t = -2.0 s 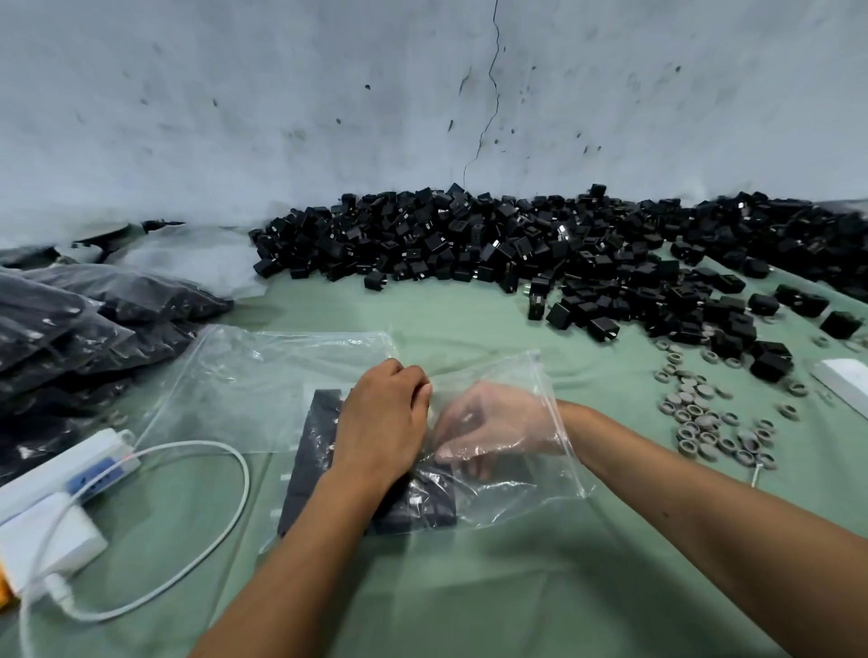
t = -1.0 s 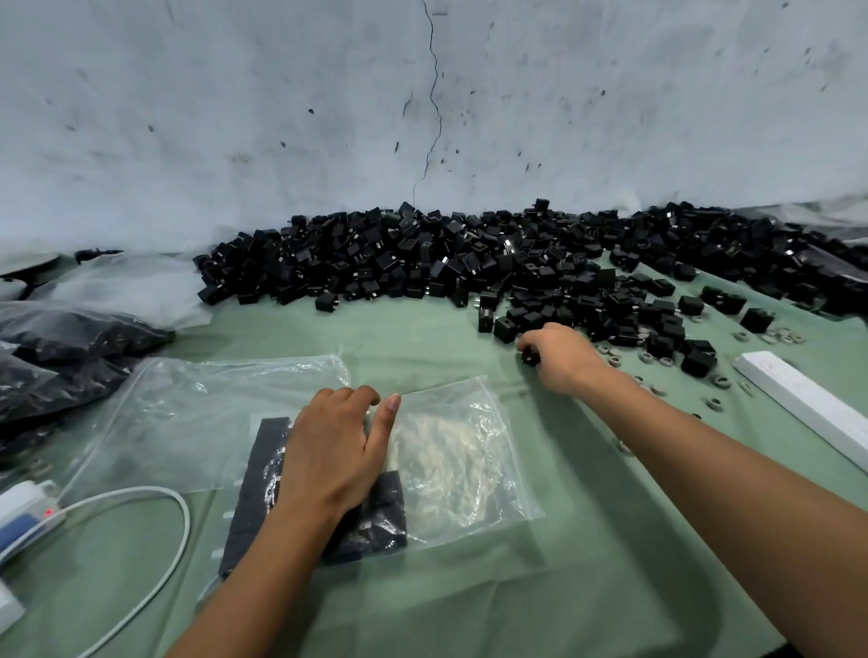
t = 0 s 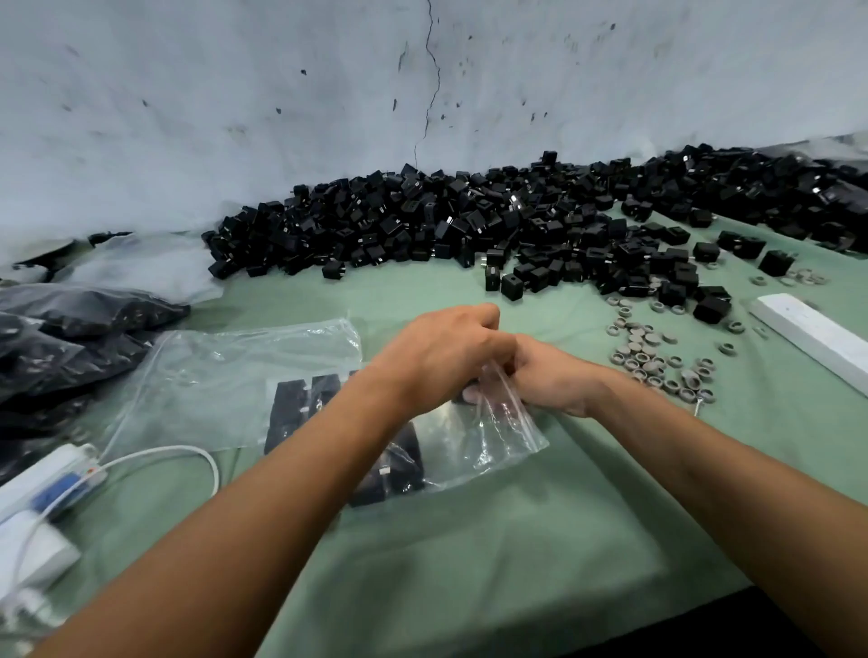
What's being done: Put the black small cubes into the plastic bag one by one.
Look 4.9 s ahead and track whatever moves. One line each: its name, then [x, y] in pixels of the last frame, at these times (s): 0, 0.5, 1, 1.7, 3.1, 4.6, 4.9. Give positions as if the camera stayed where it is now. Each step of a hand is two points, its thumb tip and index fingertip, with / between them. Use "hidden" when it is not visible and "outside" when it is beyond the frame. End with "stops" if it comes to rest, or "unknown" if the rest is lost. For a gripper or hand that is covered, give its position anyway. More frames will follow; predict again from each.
clear zip bag with black cubes: [407, 434] [411, 423] [415, 416] [405, 422] [394, 438] [400, 423] [401, 423]
black charger cube: [461, 371] [416, 408] [400, 410] stops
black charger cube: [511, 288] [511, 288] [511, 288] [511, 288] hidden [399, 386] [394, 389]
left hand: [491, 365]/[504, 360] [493, 342]/[505, 334] [366, 365]/[370, 356] [367, 372]/[379, 355] [503, 334]/[464, 351] [363, 319]/[377, 339] [351, 353]/[354, 350]
right hand: [465, 399]/[458, 394] [490, 414]/[475, 408] [406, 401]/[400, 403] [448, 387]/[437, 395] [503, 367]/[496, 359] [403, 388]/[390, 381] [401, 384]/[391, 379]

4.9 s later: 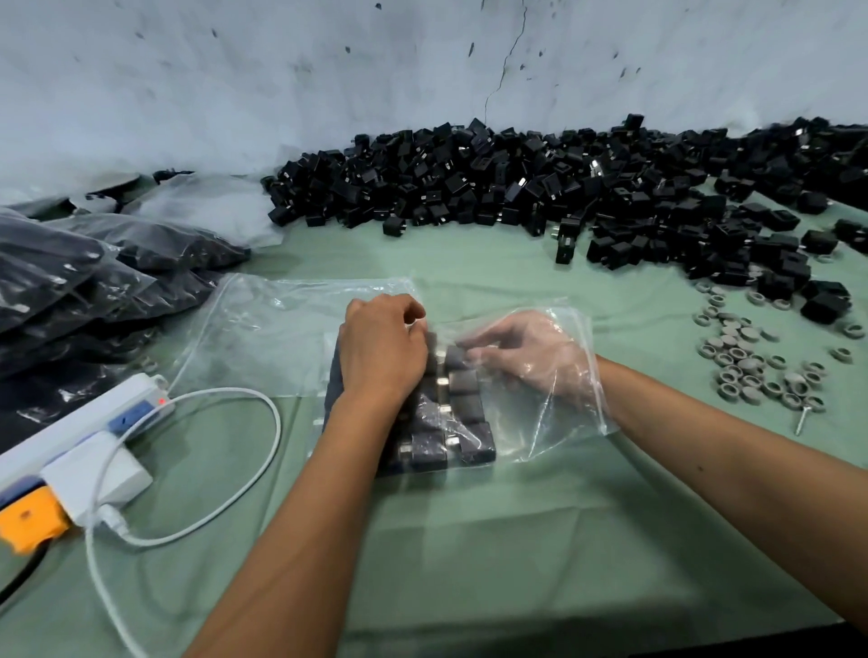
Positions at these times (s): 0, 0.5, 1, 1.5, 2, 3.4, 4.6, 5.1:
black charger cube: [564, 251] [564, 251] [564, 251] [564, 251] [564, 251] [564, 253] hidden [498, 366]
left hand: [418, 314]/[420, 311] [420, 320]/[415, 328] [404, 316]/[400, 324] [420, 323]/[409, 336] [390, 335]/[409, 337] [515, 353]/[480, 310] [590, 308]/[571, 318] [603, 307]/[594, 322]
right hand: [468, 353]/[458, 346] [456, 357]/[455, 356] [464, 351]/[459, 355] [464, 348]/[462, 350] [464, 350]/[463, 353] [574, 273]/[548, 245] [579, 366]/[573, 369] [568, 336]/[563, 346]

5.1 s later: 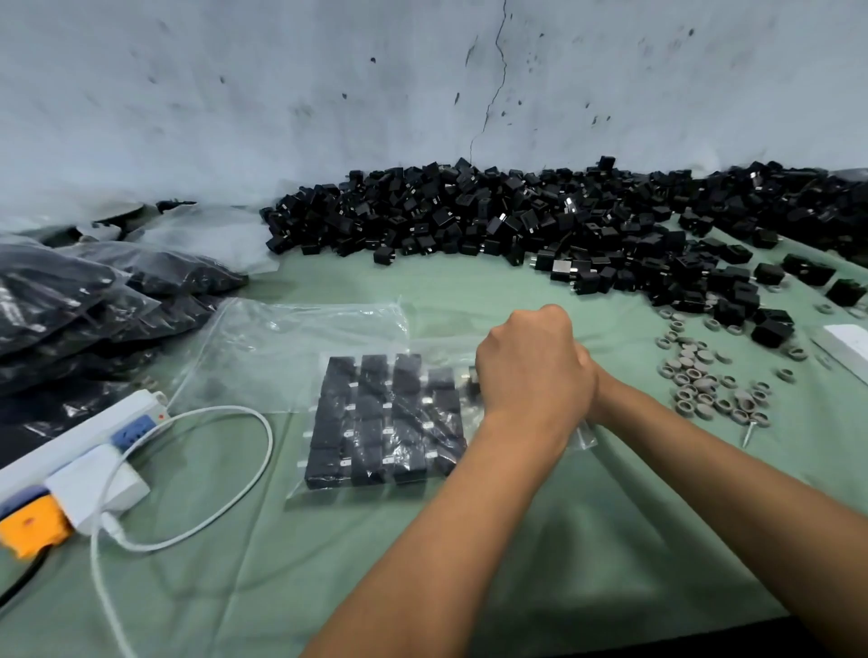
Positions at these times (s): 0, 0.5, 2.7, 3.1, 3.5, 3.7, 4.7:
black charger cube: [473, 381] [461, 358] hidden [439, 359] hidden hidden hidden
left hand: [563, 328]/[555, 341] [562, 326]/[546, 342] [386, 352]/[393, 334] [447, 359]/[431, 332] [472, 372]/[446, 334] [474, 372]/[447, 331] [500, 381]/[452, 339]
right hand: [539, 355]/[532, 363] [523, 365]/[499, 372] unknown

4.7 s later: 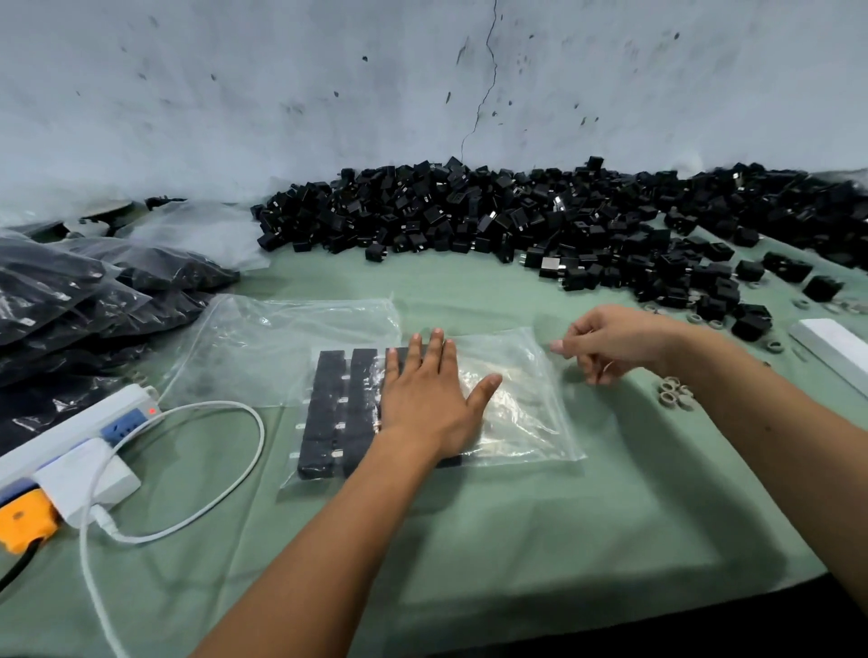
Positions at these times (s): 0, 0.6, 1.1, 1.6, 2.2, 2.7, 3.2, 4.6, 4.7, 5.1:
clear zip bag with black cubes: [434, 404] [434, 404] [434, 404] [434, 404] [434, 404] [434, 404] [448, 428] [447, 435] [443, 435] [434, 439]
black charger cube: hidden hidden hidden hidden [546, 257] [568, 326] [511, 387] [482, 451] stops
left hand: [494, 373]/[447, 333] [509, 356]/[461, 314] [453, 230]/[424, 210] [453, 231]/[437, 233] [478, 251]/[479, 242] [528, 345]/[543, 346] [529, 347]/[543, 344] [529, 350]/[540, 344] [528, 348]/[540, 342] [521, 364]/[528, 358]
right hand: [549, 349]/[569, 360] [525, 291]/[565, 244] [500, 207]/[518, 178] [474, 201]/[478, 206] [552, 238]/[541, 244] [556, 338]/[561, 308] [518, 401]/[502, 377] [504, 412]/[490, 399] [522, 372]/[517, 365] [553, 328]/[539, 299]

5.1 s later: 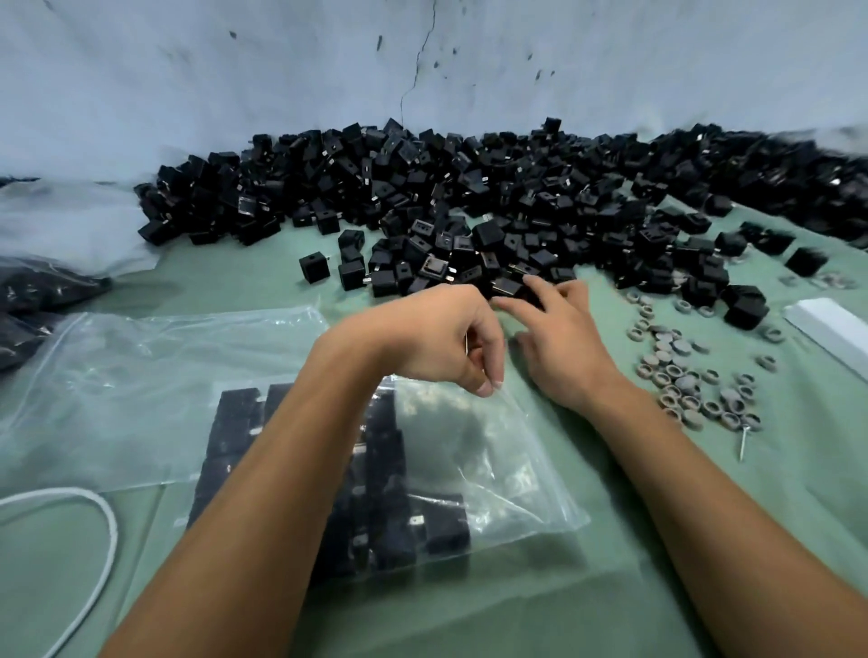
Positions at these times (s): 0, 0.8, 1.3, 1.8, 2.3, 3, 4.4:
clear zip bag with black cubes: [387, 475] [390, 473] [398, 468] [401, 466] [403, 457] [390, 470] [394, 452]
black charger cube: [533, 292] [519, 312] [486, 424] [439, 472] [440, 460] stops
black charger cube: hidden hidden hidden hidden [456, 306] [542, 324] [436, 406]
left hand: [490, 394]/[498, 387] [485, 393]/[494, 386] [485, 374]/[498, 364] [503, 364]/[514, 352] [439, 319]/[445, 311] [488, 358]/[524, 366] [496, 325]/[506, 318]
right hand: [522, 332]/[503, 296] [510, 315]/[540, 301] [494, 434]/[467, 405] [448, 450]/[428, 440] [478, 367]/[486, 376] [518, 330]/[540, 311] [429, 420]/[423, 403]

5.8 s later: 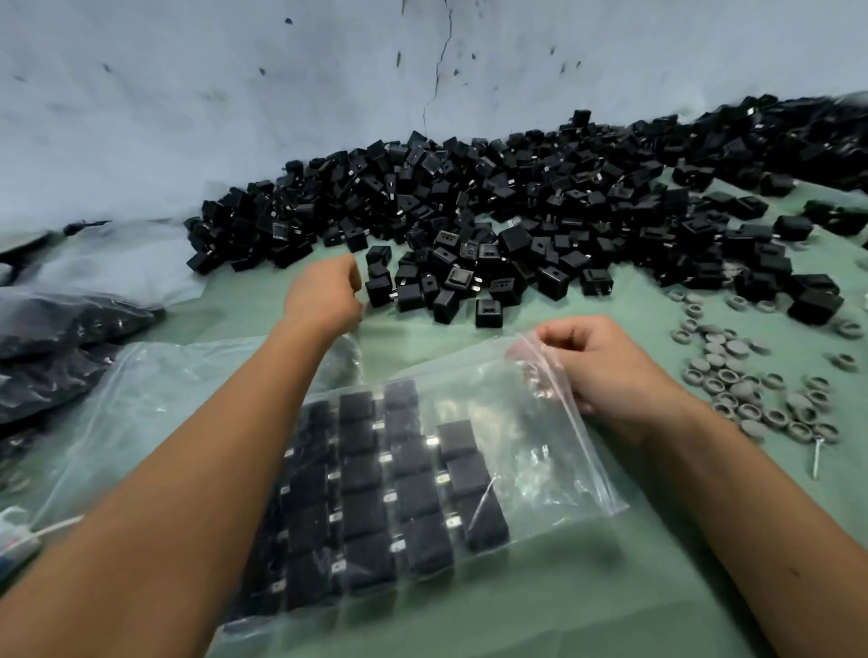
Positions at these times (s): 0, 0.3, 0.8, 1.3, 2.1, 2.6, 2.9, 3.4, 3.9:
clear zip bag with black cubes: [414, 482] [423, 473] [423, 473] [425, 470] [430, 472] [430, 471] [430, 469] [427, 466] [424, 461]
black charger cube: hidden [515, 292] [581, 317] [503, 377] [456, 403] [447, 411] stops
left hand: [348, 303]/[356, 283] [518, 317]/[520, 284] [514, 366]/[556, 363] [511, 344]/[526, 338] [383, 276]/[390, 275] [380, 264]/[383, 272] [378, 258]/[378, 276] [413, 283]/[401, 286] [417, 309]/[421, 290]
right hand: [515, 352]/[514, 368] [560, 289]/[534, 299] [577, 321]/[568, 303] [506, 395]/[495, 385] [466, 394]/[459, 382] [460, 398]/[453, 407] [468, 390]/[455, 383] [531, 338]/[523, 352] [544, 332]/[533, 333]

